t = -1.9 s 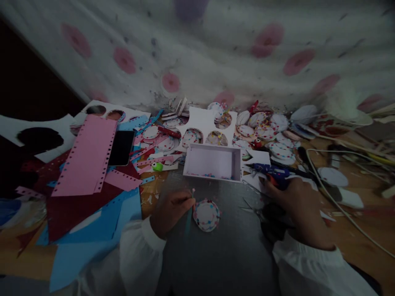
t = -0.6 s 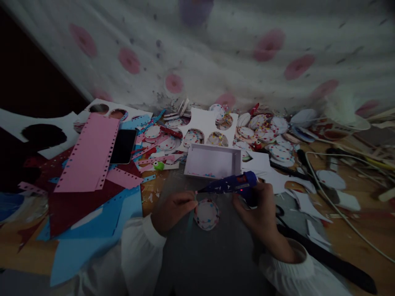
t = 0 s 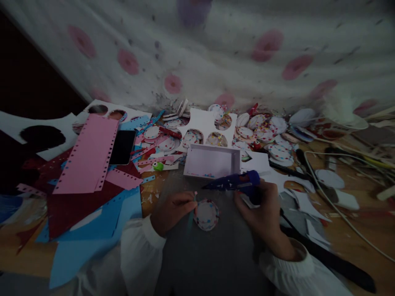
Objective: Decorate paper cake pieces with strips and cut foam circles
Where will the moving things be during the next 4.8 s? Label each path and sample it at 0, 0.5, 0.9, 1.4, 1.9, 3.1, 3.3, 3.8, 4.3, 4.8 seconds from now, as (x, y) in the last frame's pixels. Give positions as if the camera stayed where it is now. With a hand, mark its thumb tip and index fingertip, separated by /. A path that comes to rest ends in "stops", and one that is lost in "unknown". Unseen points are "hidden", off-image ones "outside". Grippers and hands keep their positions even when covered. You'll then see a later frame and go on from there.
blue hot glue gun: (243, 182) (275, 173) (277, 176) stops
teal tweezers: (192, 214) (194, 212) (195, 210) (221, 201) (250, 190) (231, 200) (233, 198) (245, 194) (229, 193) (221, 201)
left hand: (197, 202)/(194, 216) (196, 201)/(197, 213) (196, 197)/(200, 207) (201, 199)/(198, 214) (200, 209)/(198, 211) (202, 211)/(200, 215) (202, 210)/(200, 215) (202, 211)/(200, 215) (198, 209)/(197, 213) (198, 209)/(197, 214)
right hand: (235, 190)/(251, 182) (270, 173)/(280, 173) (207, 224)/(195, 221) (211, 222)/(199, 218) (238, 190)/(241, 191) (224, 201)/(225, 202) (226, 199)/(228, 199) (232, 194)/(235, 194) (221, 201)/(219, 204) (208, 208)/(212, 216)

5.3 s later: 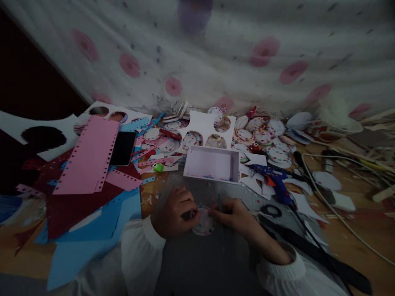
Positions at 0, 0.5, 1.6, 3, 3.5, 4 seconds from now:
teal tweezers: (220, 203) (219, 206) (252, 185) hidden (248, 189) (228, 198)
left hand: (199, 209)/(196, 214) (199, 209)/(196, 215) (191, 200)/(196, 198) (192, 196)/(194, 188) (192, 195)/(194, 177) (195, 199)/(197, 196)
right hand: (206, 212)/(213, 219) (206, 215)/(212, 220) (251, 181)/(248, 183) (229, 185)/(224, 189) (236, 184)/(244, 187) (219, 196)/(225, 197)

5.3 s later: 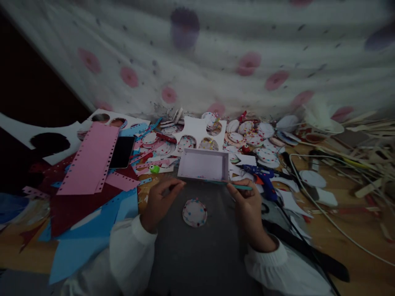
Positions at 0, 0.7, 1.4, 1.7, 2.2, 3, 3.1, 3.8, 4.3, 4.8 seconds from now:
blue hot glue gun: (262, 176) (262, 176) (262, 176) (262, 176) (266, 175) (266, 172) (241, 175) (230, 179) stops
teal tweezers: (235, 186) (240, 179) (242, 182) (217, 188) (171, 184) (177, 202) (177, 203) stops
left hand: (182, 184)/(185, 185) (194, 160)/(194, 160) (201, 161)/(201, 170) (226, 191)/(223, 207) (176, 171)/(175, 186) (185, 192)/(180, 201) (186, 193)/(181, 202) (187, 196)/(182, 204) stops
right hand: (228, 184)/(235, 185) (239, 179)/(244, 180) (243, 184)/(248, 188) (226, 206)/(223, 213) (263, 175)/(273, 174) (246, 178)/(266, 173) (232, 184)/(245, 177) (224, 186)/(234, 185) (224, 187)/(233, 186) (224, 187)/(232, 187)

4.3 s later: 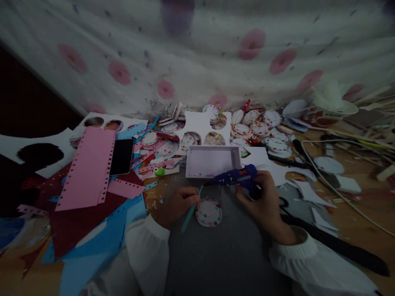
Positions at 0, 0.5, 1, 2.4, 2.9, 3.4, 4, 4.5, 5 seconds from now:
blue hot glue gun: (241, 177) (242, 177) (240, 178) (271, 167) stops
teal tweezers: (191, 210) (191, 210) (192, 211) (189, 204) (212, 204) (226, 200) (242, 196) (239, 201) (233, 205)
left hand: (199, 199)/(195, 209) (199, 199)/(195, 209) (200, 199)/(196, 209) (194, 193)/(194, 198) (219, 214)/(224, 228) (220, 204)/(223, 212) (219, 219)/(213, 194) (220, 217)/(212, 200) (216, 214)/(209, 198)
right hand: (239, 185)/(249, 183) (239, 185)/(249, 184) (238, 185)/(247, 182) (223, 229)/(212, 223) (215, 238)/(206, 233) (230, 225)/(221, 228) (237, 195)/(237, 194) (229, 201)/(230, 203) (225, 205)/(227, 209)

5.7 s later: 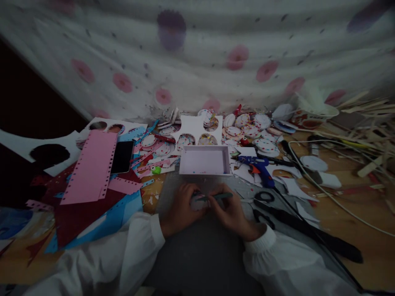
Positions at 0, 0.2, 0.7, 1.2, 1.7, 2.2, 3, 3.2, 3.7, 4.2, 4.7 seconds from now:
teal tweezers: (216, 197) (218, 195) (222, 189) (221, 193) (217, 192) stops
left hand: (206, 206)/(201, 194) (207, 206)/(201, 193) (208, 207)/(200, 191) (202, 213)/(203, 188) (209, 216)/(205, 195) stops
right hand: (210, 196)/(211, 199) (212, 193)/(214, 197) (219, 185)/(221, 189) (214, 190)/(215, 191) (211, 191)/(212, 191) (209, 190)/(212, 191) (211, 187)/(216, 189) (210, 188)/(216, 190) (209, 192)/(212, 193) (208, 193)/(211, 194) (210, 190)/(214, 191)

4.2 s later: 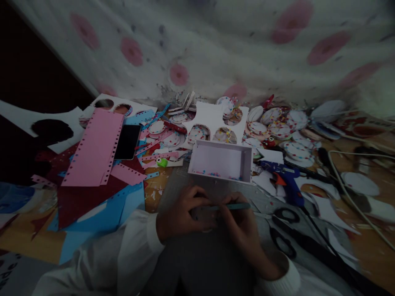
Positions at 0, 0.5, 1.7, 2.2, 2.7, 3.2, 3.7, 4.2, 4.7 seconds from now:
teal tweezers: (228, 206) (229, 205) (229, 205) (228, 205) (232, 205) (232, 205) (235, 208) (247, 211) (241, 208)
round beaded paper cake: (204, 215) (204, 214) (205, 214) (205, 212) (209, 215) (210, 216) stops
left hand: (216, 229)/(216, 206) (216, 230)/(216, 206) (217, 230)/(217, 203) (216, 231)/(210, 196) (202, 204)/(206, 206) (205, 205)/(204, 208) (205, 209)/(205, 211) (206, 210)/(204, 213) (204, 201)/(203, 211)
right hand: (221, 203)/(224, 205) (224, 200)/(227, 200) (226, 201)/(228, 201) (226, 200)/(228, 201) (232, 199)/(233, 200) (230, 200)/(231, 201) (233, 203)/(234, 205) (241, 204)/(242, 204) unknown

